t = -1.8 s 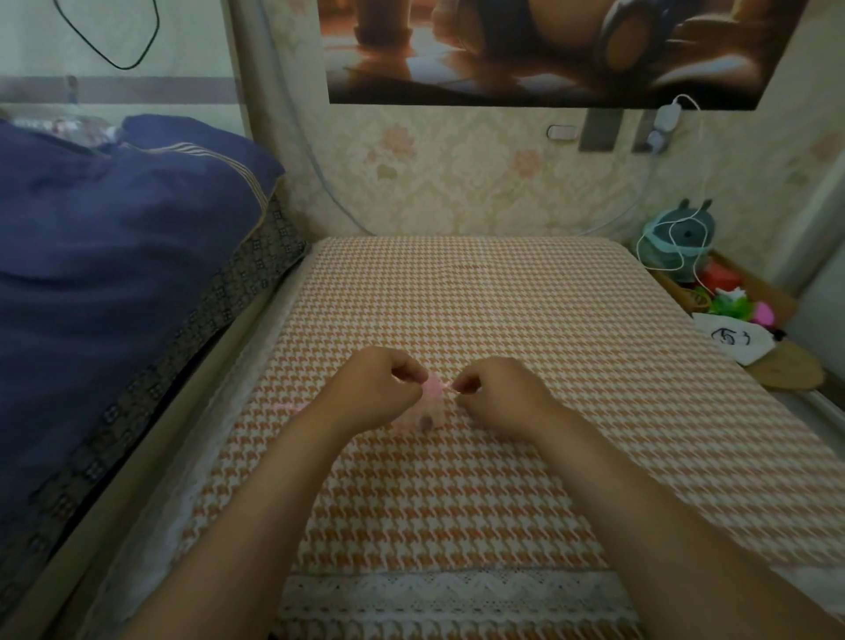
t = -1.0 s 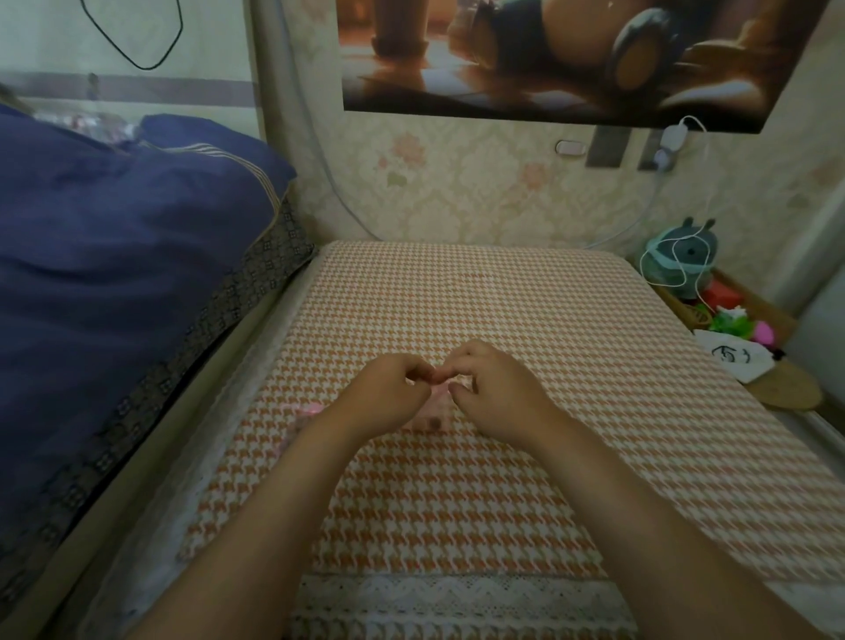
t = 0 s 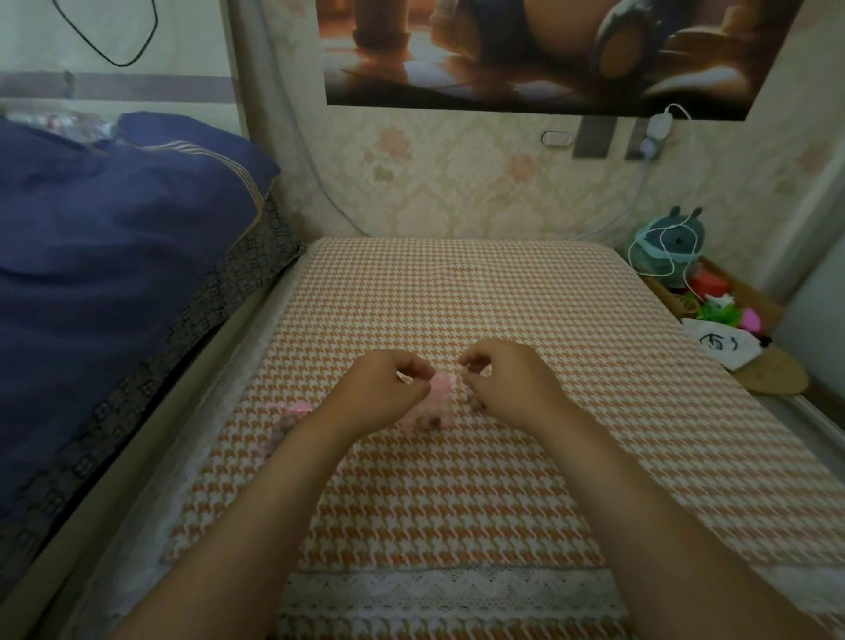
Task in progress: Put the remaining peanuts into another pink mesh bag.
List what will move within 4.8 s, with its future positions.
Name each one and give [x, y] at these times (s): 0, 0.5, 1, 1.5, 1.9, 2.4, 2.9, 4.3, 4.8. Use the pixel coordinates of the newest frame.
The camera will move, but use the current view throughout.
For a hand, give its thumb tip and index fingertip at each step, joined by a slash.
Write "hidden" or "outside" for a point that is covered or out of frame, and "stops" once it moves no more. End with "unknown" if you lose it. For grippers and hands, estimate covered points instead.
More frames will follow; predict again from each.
pink mesh drawstring bag: [428, 405] [431, 407] [434, 405] [433, 403] [432, 404] [430, 403] [451, 402] [519, 419] [523, 420]
left hand: [428, 378]/[433, 370] [424, 375]/[437, 371] [429, 374]/[439, 369] [424, 377]/[437, 371] [419, 376]/[434, 368] [418, 378]/[432, 367] [434, 382]/[459, 372] [530, 377]/[529, 374] [516, 382]/[531, 385]
right hand: [461, 369]/[458, 359] [437, 369]/[427, 366] [485, 372]/[469, 369] [472, 396]/[470, 396] [466, 392]/[458, 384] [464, 358]/[462, 352] [464, 372]/[451, 374] [536, 389]/[524, 389] [531, 372]/[553, 404]

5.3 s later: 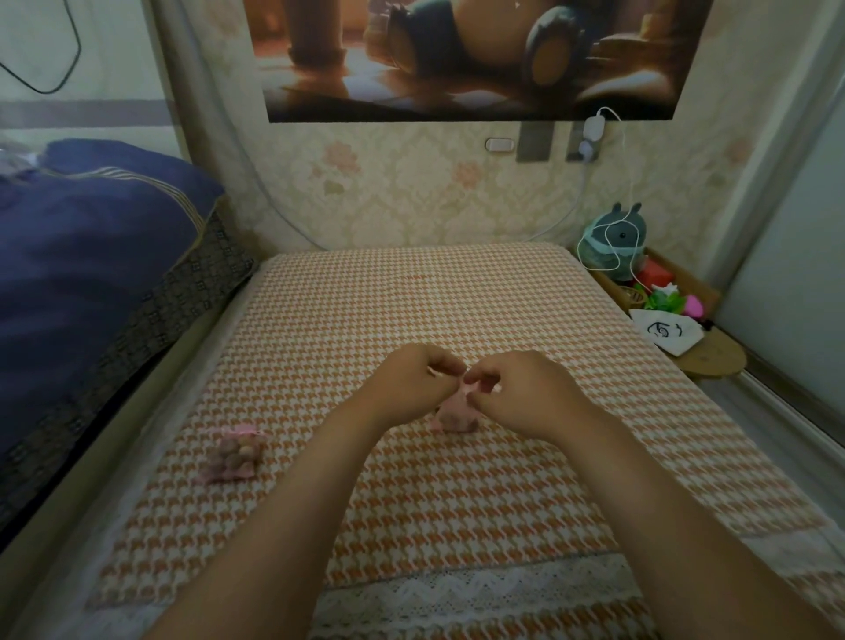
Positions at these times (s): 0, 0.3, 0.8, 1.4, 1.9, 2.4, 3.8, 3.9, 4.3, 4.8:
pink mesh drawstring bag: [458, 409] [456, 410] [453, 406] [457, 407] [456, 406] [453, 407] [457, 412] [453, 410] [413, 395] [399, 406]
left hand: [454, 377]/[467, 369] [399, 356]/[420, 345] [428, 383]/[434, 378] [467, 375]/[466, 366] [440, 379]/[452, 370] [443, 384]/[450, 385] [454, 372]/[457, 379] [450, 369]/[452, 378] [393, 365]/[411, 365] [394, 388]/[405, 374]
right hand: [466, 389]/[462, 374] [465, 387]/[460, 372] [455, 376]/[454, 367] [466, 385]/[466, 384] [469, 386]/[460, 373] [461, 385]/[457, 373] [470, 379]/[452, 370] [465, 376]/[447, 366] [465, 380]/[452, 376] [431, 401]/[427, 396]

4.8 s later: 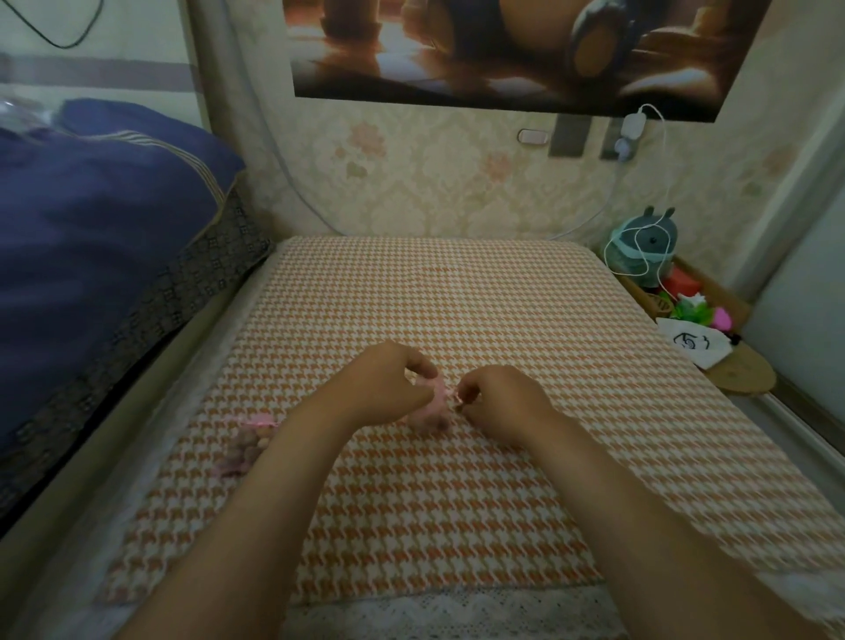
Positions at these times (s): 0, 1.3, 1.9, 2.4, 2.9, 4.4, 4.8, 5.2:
pink mesh drawstring bag: [430, 406] [438, 404] [438, 404] [436, 402] [440, 404] [480, 412] [535, 431] [537, 427]
left hand: [426, 387]/[437, 372] [435, 368]/[443, 366] [437, 369]/[445, 363] [430, 368]/[439, 364] [429, 378]/[446, 367] [461, 359]/[475, 358] [497, 423]/[504, 417] [529, 368]/[525, 361]
right hand: [460, 402]/[455, 397] [476, 391]/[469, 384] [445, 353]/[454, 351] [473, 355]/[464, 350] [491, 407]/[478, 401] [499, 382]/[495, 403] [557, 398]/[569, 426] [558, 396]/[538, 392]

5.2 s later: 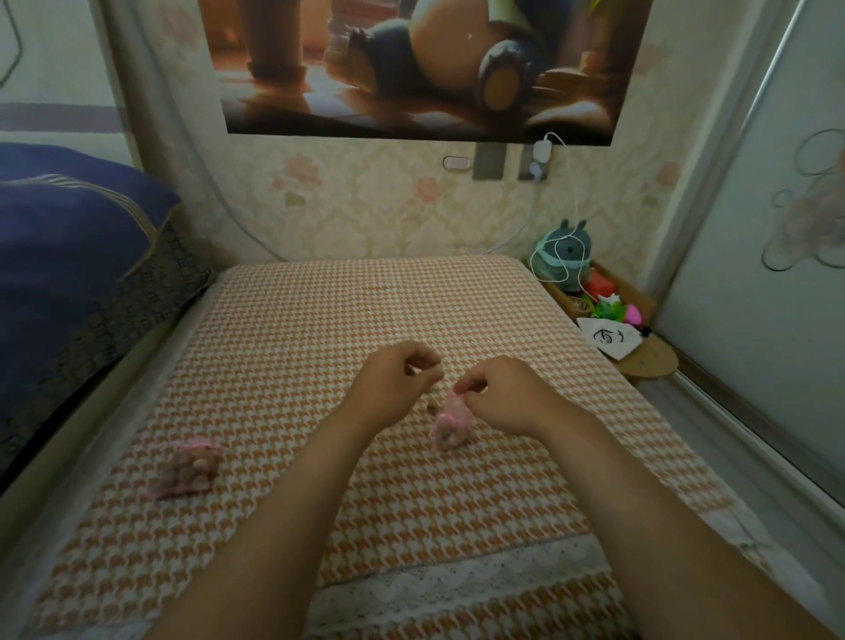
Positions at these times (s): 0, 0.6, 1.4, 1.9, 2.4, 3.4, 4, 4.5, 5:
pink mesh drawstring bag: [452, 421] [457, 425] [450, 418] [454, 421] [451, 423] [374, 409] [367, 413] [368, 406] [370, 406]
left hand: [440, 369]/[437, 363] [468, 390]/[466, 391] [422, 399]/[431, 391] [469, 386]/[468, 382] [454, 394]/[454, 399] [366, 388]/[376, 381] [363, 386]/[378, 379] [356, 383]/[370, 371] [357, 383]/[373, 373]
right hand: [466, 392]/[451, 390] [477, 394]/[458, 400] [467, 388]/[453, 392] [475, 389]/[465, 407] [465, 387]/[447, 386] [427, 386]/[429, 395] [363, 377]/[366, 370] [412, 367]/[401, 357] [409, 389]/[402, 386]

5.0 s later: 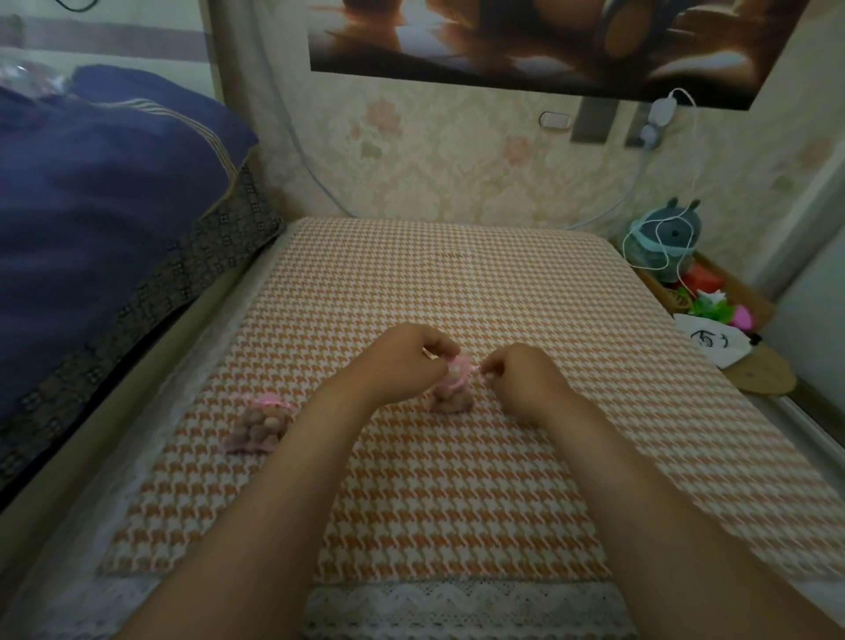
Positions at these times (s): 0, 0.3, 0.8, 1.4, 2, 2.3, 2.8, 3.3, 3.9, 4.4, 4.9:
pink mesh drawstring bag: [453, 387] [453, 388] [452, 391] [422, 404] [403, 419] [402, 418] [404, 423] [405, 422] [405, 418] [401, 418] [401, 458]
left hand: [441, 360]/[458, 350] [447, 361]/[459, 352] [444, 360]/[460, 352] [425, 420]/[430, 379] [424, 449]/[420, 418] [425, 441]/[419, 415] [415, 424]/[415, 403] [371, 407]/[371, 410] [340, 391]/[329, 408] [327, 393]/[346, 398] [381, 397]/[397, 400]
right hand: [490, 372]/[480, 367] [458, 337]/[458, 326] [462, 370]/[448, 361] [429, 398]/[426, 394] [411, 414]/[405, 408] [418, 407]/[402, 399] [418, 412]/[413, 398] [437, 401]/[449, 422] [463, 395]/[464, 409] [459, 406]/[466, 419] [447, 399]/[443, 405]

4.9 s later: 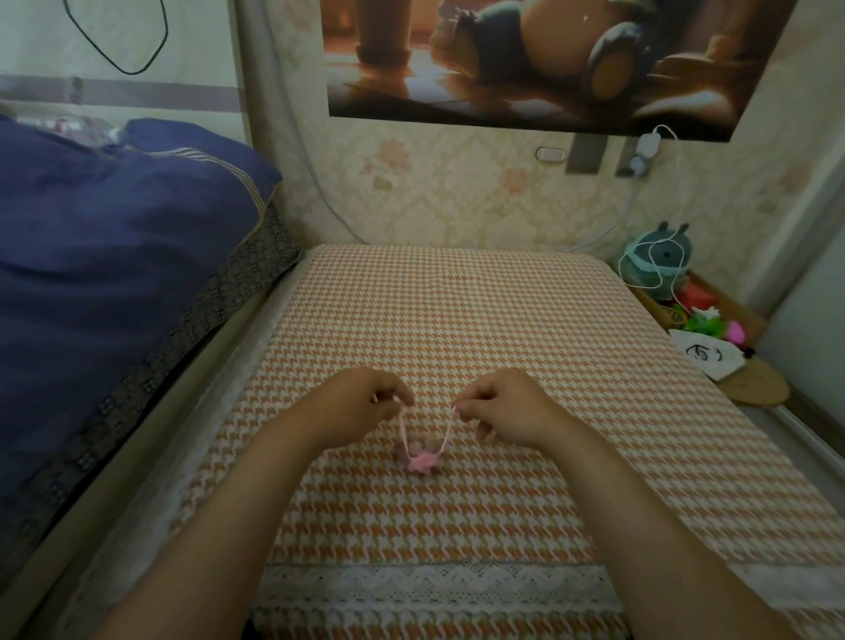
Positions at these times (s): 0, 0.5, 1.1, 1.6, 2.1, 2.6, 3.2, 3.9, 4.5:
pink mesh drawstring bag: [419, 457] [420, 453] [419, 442] [418, 441] [418, 419] [415, 418] [409, 416] [422, 417] [421, 422]
left hand: [400, 402]/[414, 405] [428, 408]/[431, 407] [425, 400]/[429, 399] [418, 387]/[423, 395] [411, 421]/[403, 407] [412, 405]/[404, 419] [396, 396]/[380, 420] [419, 399]/[424, 395] [423, 395]/[419, 362]
right hand: [458, 404]/[455, 409] [429, 396]/[426, 393] [426, 398]/[418, 402] [422, 406]/[421, 412] [437, 401]/[438, 411] [416, 413]/[412, 409] [416, 406]/[413, 409] [430, 401]/[420, 406] [418, 399]/[412, 396]

